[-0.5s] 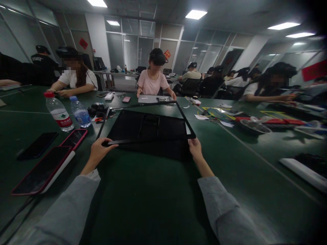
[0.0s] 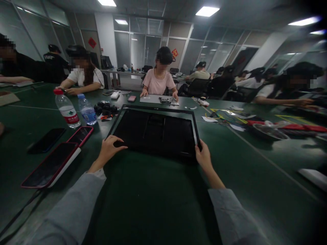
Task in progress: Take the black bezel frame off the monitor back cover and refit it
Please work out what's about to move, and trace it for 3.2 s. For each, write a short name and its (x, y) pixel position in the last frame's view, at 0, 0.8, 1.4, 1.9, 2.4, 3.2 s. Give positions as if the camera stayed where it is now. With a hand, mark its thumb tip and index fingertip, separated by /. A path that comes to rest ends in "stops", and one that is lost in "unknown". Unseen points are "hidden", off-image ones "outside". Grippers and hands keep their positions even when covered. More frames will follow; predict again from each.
left hand: (126, 145)/(122, 142) (117, 137)/(114, 132) (112, 137)/(110, 136) stops
right hand: (193, 143)/(195, 138) (192, 146)/(193, 141) (188, 142)/(191, 138) (188, 141)/(190, 136) (195, 139)/(201, 132) (190, 143)/(191, 135)

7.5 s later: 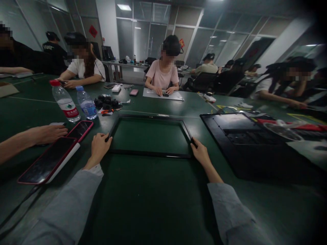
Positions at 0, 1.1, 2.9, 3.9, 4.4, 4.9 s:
black monitor bezel frame: (151, 134) (152, 135) (155, 112) (157, 128) (155, 130) (155, 130)
black monitor back cover: (251, 142) (251, 142) (230, 136) (156, 130) stops
left hand: (111, 137)/(109, 135) (127, 154)/(126, 140) (122, 137)/(117, 135) (127, 145)/(122, 141) (128, 153)/(122, 149) (114, 136)/(113, 133)
right hand: (192, 144)/(192, 137) (194, 147)/(192, 139) (228, 160)/(258, 160) (200, 140)/(201, 134) (197, 142)/(198, 134) (196, 143)/(197, 135)

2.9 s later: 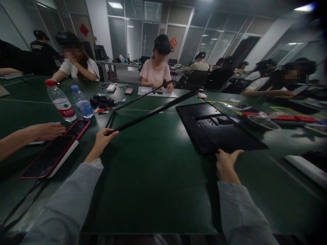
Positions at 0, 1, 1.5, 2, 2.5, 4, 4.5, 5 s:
black monitor bezel frame: (149, 108) (152, 122) (150, 125) (150, 126) (147, 126) hidden hidden (255, 123)
black monitor back cover: (216, 127) (151, 124) (150, 125) (150, 126) (147, 127) hidden hidden (243, 135)
left hand: (119, 132)/(114, 131) (124, 140)/(119, 136) (125, 147)/(119, 144) (112, 132)/(110, 129) (109, 131)/(106, 130) (103, 131)/(101, 132) (102, 131)/(100, 132) (98, 126)/(92, 119)
right hand: (216, 148)/(241, 147) (191, 132)/(192, 126) (188, 134)/(189, 127) (188, 135)/(189, 128) (185, 135)/(186, 129) unknown

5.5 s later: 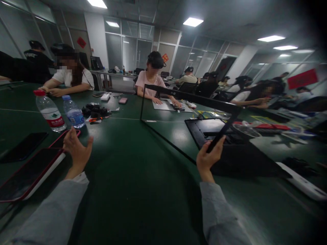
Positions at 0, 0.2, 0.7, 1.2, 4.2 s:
black monitor bezel frame: (184, 125) (161, 126) (137, 133) (137, 139) (143, 130)
black monitor back cover: (228, 145) (228, 145) (228, 145) (228, 145) (145, 133)
left hand: (94, 137)/(74, 128) (101, 139)/(83, 128) (98, 139)/(96, 136) (99, 144)/(97, 142) (111, 151)/(106, 148)
right hand: (208, 144)/(222, 136) (199, 142)/(211, 135) (178, 145)/(180, 140) (177, 146)/(177, 143) (186, 138)/(185, 135)

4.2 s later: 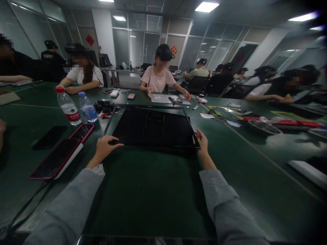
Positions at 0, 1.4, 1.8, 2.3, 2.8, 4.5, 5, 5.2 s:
black monitor bezel frame: (152, 125) (154, 128) (150, 132) (150, 130) (151, 131) hidden (250, 142) (251, 137)
black monitor back cover: (154, 127) (154, 129) (150, 132) (150, 131) (151, 131) hidden (246, 143) (246, 143)
right hand: (195, 133)/(194, 130) (192, 144)/(193, 137) (191, 142)/(190, 136) (190, 141)/(191, 135) (188, 141)/(190, 134) unknown

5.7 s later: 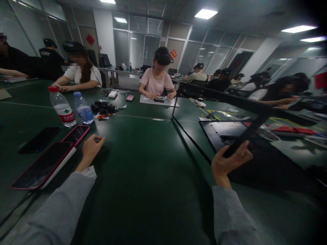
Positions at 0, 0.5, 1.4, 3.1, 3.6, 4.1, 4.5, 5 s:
black monitor bezel frame: (217, 126) (156, 129) (146, 138) (152, 127) (151, 126) (153, 129) (154, 132) (153, 133)
black monitor back cover: (249, 150) (249, 150) (249, 150) hidden (182, 132) (153, 133) stops
left hand: (104, 138)/(100, 140) (111, 137)/(105, 129) (106, 141)/(105, 139) (118, 147)/(115, 144) (118, 147)/(114, 143) (119, 148)/(116, 144) (122, 150)/(119, 145) (122, 145)/(121, 141)
right hand: (225, 148)/(245, 141) (199, 141)/(206, 134) (185, 146)/(184, 140) unknown

